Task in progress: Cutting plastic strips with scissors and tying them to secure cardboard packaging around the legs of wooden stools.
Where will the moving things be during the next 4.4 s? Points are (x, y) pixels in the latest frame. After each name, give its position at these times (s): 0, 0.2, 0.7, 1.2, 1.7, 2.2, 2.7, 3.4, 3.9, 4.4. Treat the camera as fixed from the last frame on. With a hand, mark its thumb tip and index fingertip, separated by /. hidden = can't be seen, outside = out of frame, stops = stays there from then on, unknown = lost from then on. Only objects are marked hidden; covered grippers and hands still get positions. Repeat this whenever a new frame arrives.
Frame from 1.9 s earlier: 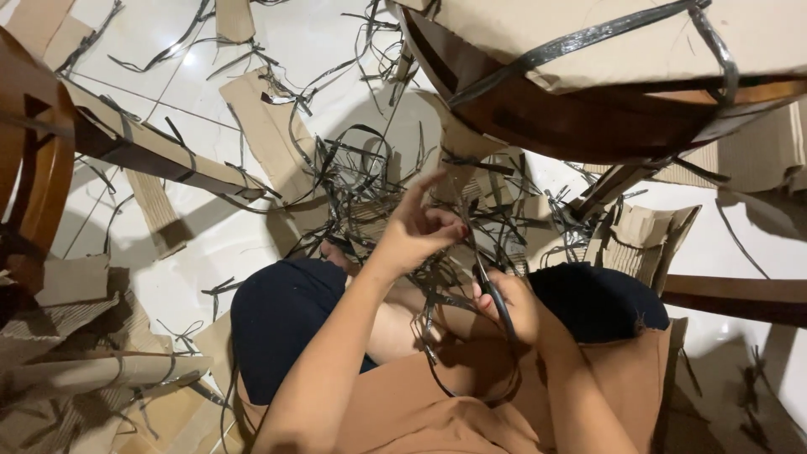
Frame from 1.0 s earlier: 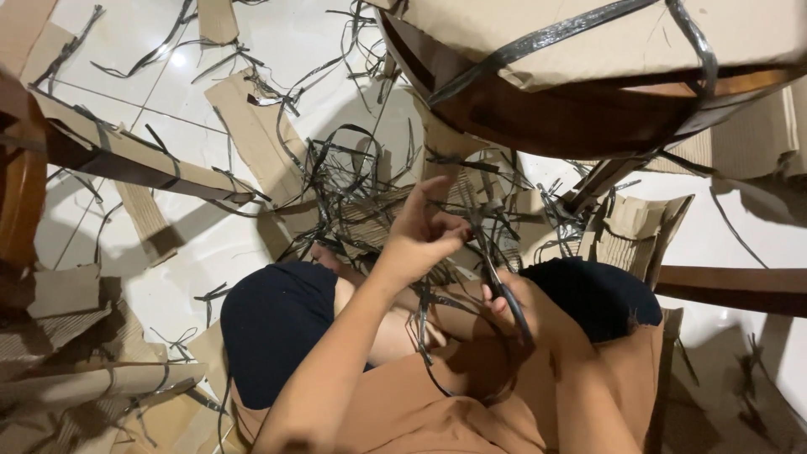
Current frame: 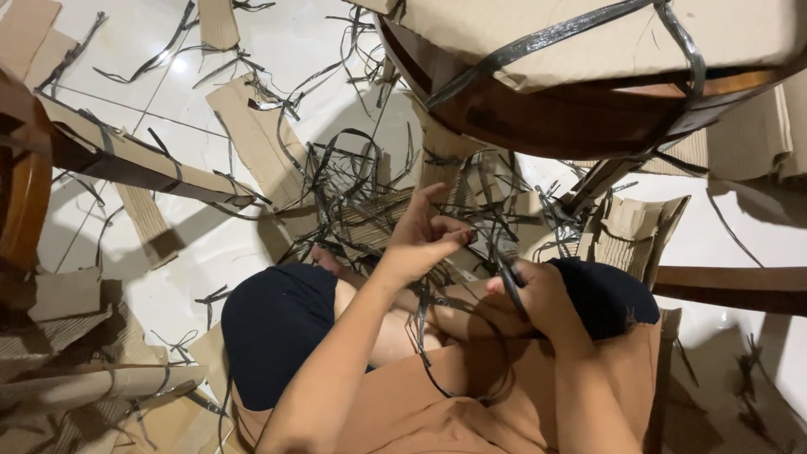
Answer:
black-handled scissors: (504, 271) (510, 249) (496, 247) (537, 238) (572, 221) (575, 217) (589, 232) (432, 282) (441, 277) (451, 271)
bunch of black plastic strips: (474, 247) (472, 252) (474, 258) (462, 232) (450, 209) (440, 206) (448, 211) (402, 188) (427, 209) (429, 215)
left hand: (464, 237)/(447, 185) (465, 246)/(452, 192) (464, 255)/(463, 204) (426, 222)/(429, 213) (362, 194)/(363, 192) (336, 189)/(349, 188) (362, 197)/(354, 179) (385, 189)/(372, 161) (422, 205)/(406, 170) (427, 207)/(408, 172)
right hand: (482, 282)/(508, 292) (483, 263)/(498, 267) (471, 268)/(475, 259) (508, 250)/(517, 247) (533, 238)/(538, 240) (550, 232)/(551, 236) (559, 226)/(563, 233) (426, 314)/(427, 313) (438, 294)/(436, 312) (437, 286)/(447, 299)

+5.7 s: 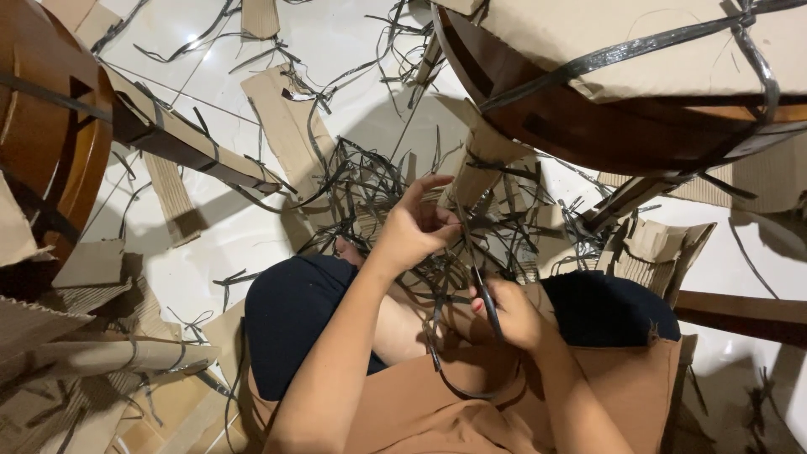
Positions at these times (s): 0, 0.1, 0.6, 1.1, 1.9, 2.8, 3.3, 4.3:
black-handled scissors: (478, 275) (479, 275) (481, 274) (499, 285) (502, 285) (504, 274) (502, 276) (507, 281)
bunch of black plastic strips: (459, 223) (460, 224) (461, 224) (475, 236) (479, 239) (482, 230) (479, 232) (458, 267)
left hand: (459, 231)/(452, 181) (461, 234)/(453, 183) (458, 227)/(450, 179) (471, 229)/(464, 188) (473, 241)/(467, 196) (480, 243)/(476, 203) (478, 241)/(486, 219) (473, 258)/(492, 253)
right hand: (463, 294)/(477, 305) (464, 292)/(477, 303) (466, 290)/(484, 305) (482, 300)/(500, 310) (481, 303)/(504, 309) (480, 296)/(496, 302) (480, 298)/(495, 305) (487, 313)/(503, 312)

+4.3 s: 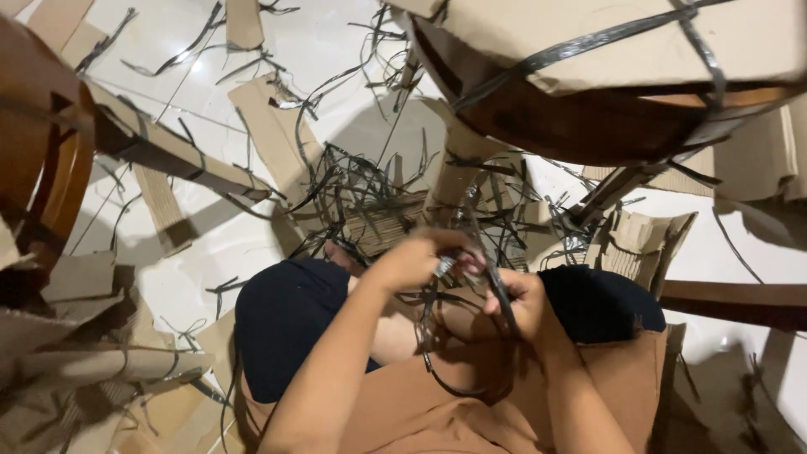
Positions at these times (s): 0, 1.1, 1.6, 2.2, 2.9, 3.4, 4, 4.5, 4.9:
black-handled scissors: (494, 277) hidden (376, 202) stops
bunch of black plastic strips: (444, 265) (329, 212) (405, 247) (428, 278) (464, 284) (468, 245) (463, 247) (501, 215) (519, 220)
long looped black plastic strip: (434, 375) (391, 358) (437, 301) (425, 329) (446, 339) hidden hidden hidden hidden
left hand: (458, 256)/(477, 249) (288, 166)/(293, 163) (396, 244)/(399, 245) (408, 269)/(407, 261) (445, 309)/(458, 296) (358, 225)/(351, 198) (453, 299)/(455, 276) (371, 248)/(361, 221) (358, 198)/(351, 193)
right hand: (475, 309)/(492, 308) (406, 250)/(413, 230) (489, 283)/(482, 273) (479, 266)/(470, 253) (467, 261)/(466, 248) (475, 262)/(487, 263) (457, 253)/(470, 239) (513, 246)/(516, 234) (535, 243)/(538, 230)

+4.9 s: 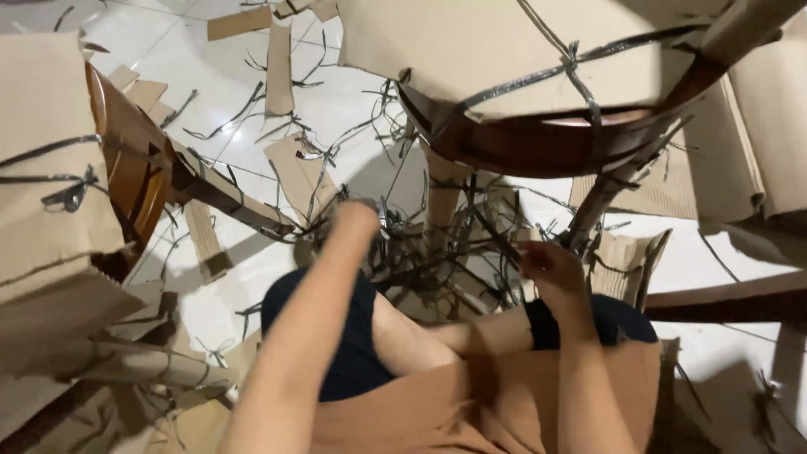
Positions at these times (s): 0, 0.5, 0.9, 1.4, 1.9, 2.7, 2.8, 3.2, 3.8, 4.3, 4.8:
bunch of black plastic strips: (504, 242) (480, 302) (468, 270) (462, 281) (454, 283) (465, 276) (465, 276) (467, 276) (466, 277) (463, 276) (465, 268)
left hand: (367, 230)/(361, 227) (466, 265)/(470, 269) (473, 273)/(474, 279) (458, 268)/(465, 251) (460, 259)/(466, 259) stops
right hand: (520, 262)/(522, 251) (475, 305)/(478, 300) (482, 269)/(483, 249) (461, 282)/(470, 288) (467, 281)/(466, 288) (474, 272)/(475, 270) (474, 272)/(475, 270) (476, 271)/(477, 270) (476, 271)/(477, 270) (470, 266)/(473, 263) (466, 259)/(464, 259)

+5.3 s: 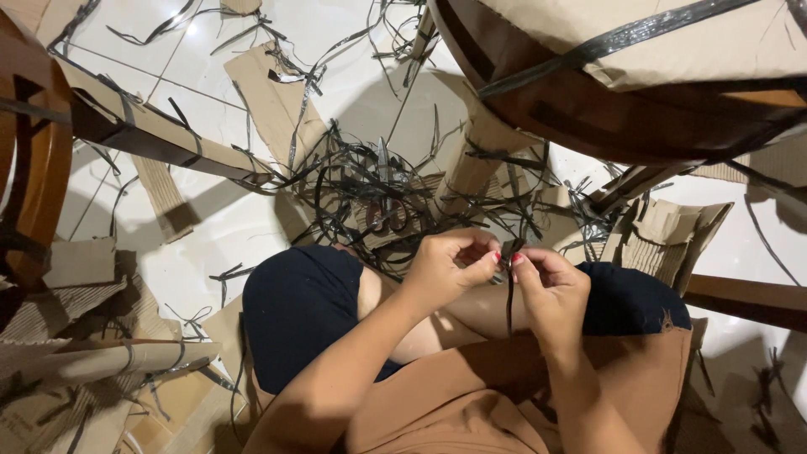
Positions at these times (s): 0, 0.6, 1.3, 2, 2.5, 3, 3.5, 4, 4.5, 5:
bunch of black plastic strips: (509, 270) (512, 258) (506, 271) (502, 276) (505, 278) (500, 281) (483, 242) (465, 243) (497, 278) (465, 243)
left hand: (503, 256)/(498, 249) (504, 255)/(506, 246) (507, 253)/(505, 247) (502, 254)/(511, 252) (504, 259)/(511, 250) (509, 263)/(508, 252) (467, 218)/(464, 210) (435, 206)/(430, 197) (481, 290)/(483, 291) (466, 248)/(472, 247)
right hand: (518, 258)/(513, 258) (522, 253)/(520, 254) (517, 257)/(518, 257) (511, 268)/(522, 268) (508, 266)/(520, 263) (510, 267)/(522, 250) (547, 268)/(550, 268) (499, 303)/(502, 288) (535, 281)/(533, 286) (533, 290)/(538, 299)

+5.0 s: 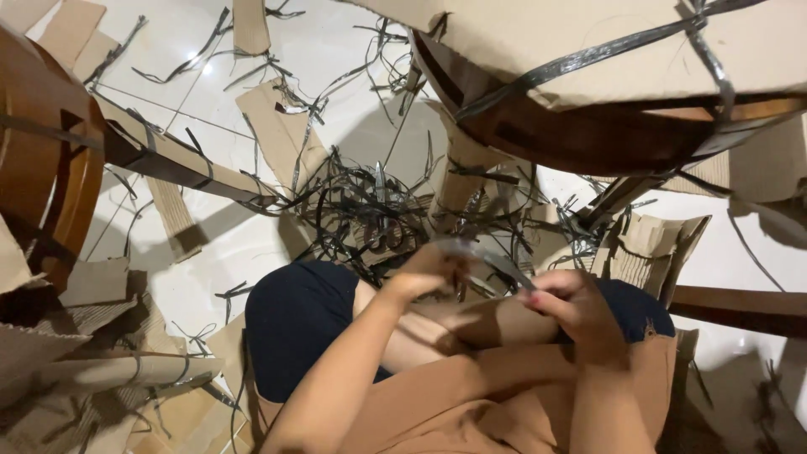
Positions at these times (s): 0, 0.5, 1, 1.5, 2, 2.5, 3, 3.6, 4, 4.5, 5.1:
bunch of black plastic strips: (460, 256) (486, 221) (502, 239) (505, 241) (506, 240) (507, 239) (510, 240) (494, 223) (493, 226) (498, 229) (504, 234)
short black plastic strip: (504, 267) (493, 265) (497, 272) (499, 270) (501, 267) (509, 268) (510, 264) (520, 257) (512, 263) (519, 260) (502, 261)
left hand: (461, 261)/(467, 261) (494, 259)/(482, 254) (503, 282)/(501, 265) (498, 288)/(494, 276) (501, 286)/(495, 279) (496, 284)/(494, 272) (503, 283)/(501, 274) (500, 270)/(494, 257) (499, 267)/(495, 251) (502, 270)/(498, 256) (501, 272)/(493, 270)
right hand: (523, 296)/(527, 305) (498, 285)/(495, 281) (508, 279)/(509, 268) (507, 279)/(505, 274) (508, 278)/(505, 275) (511, 281)/(509, 282) (493, 291)/(501, 285) (503, 277)/(512, 278) (506, 279)/(519, 271) (503, 276)/(512, 278) (502, 284)/(515, 276)

